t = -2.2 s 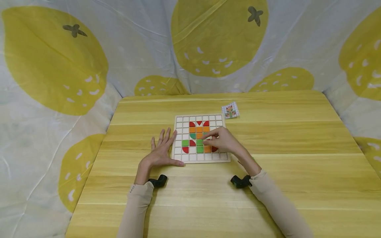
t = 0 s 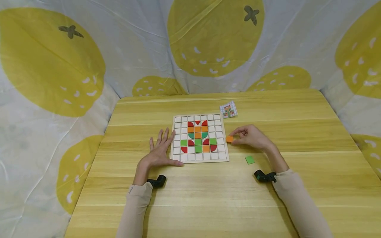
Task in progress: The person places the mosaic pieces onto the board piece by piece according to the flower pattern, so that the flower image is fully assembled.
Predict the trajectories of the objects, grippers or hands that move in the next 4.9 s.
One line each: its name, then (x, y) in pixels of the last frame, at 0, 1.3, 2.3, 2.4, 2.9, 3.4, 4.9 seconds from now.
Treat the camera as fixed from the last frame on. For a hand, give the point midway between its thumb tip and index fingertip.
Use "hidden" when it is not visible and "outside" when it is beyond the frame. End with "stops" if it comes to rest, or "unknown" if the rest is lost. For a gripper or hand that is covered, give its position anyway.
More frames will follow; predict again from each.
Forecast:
orange square mosaic tile: (230, 139) (191, 150) stops
green square mosaic tile: (250, 159) (250, 159) (250, 159) (250, 159) (250, 159) (246, 155) (203, 153)
right hand: (227, 141) (188, 150) (212, 141) (220, 142) (240, 152) (242, 152) (201, 155)

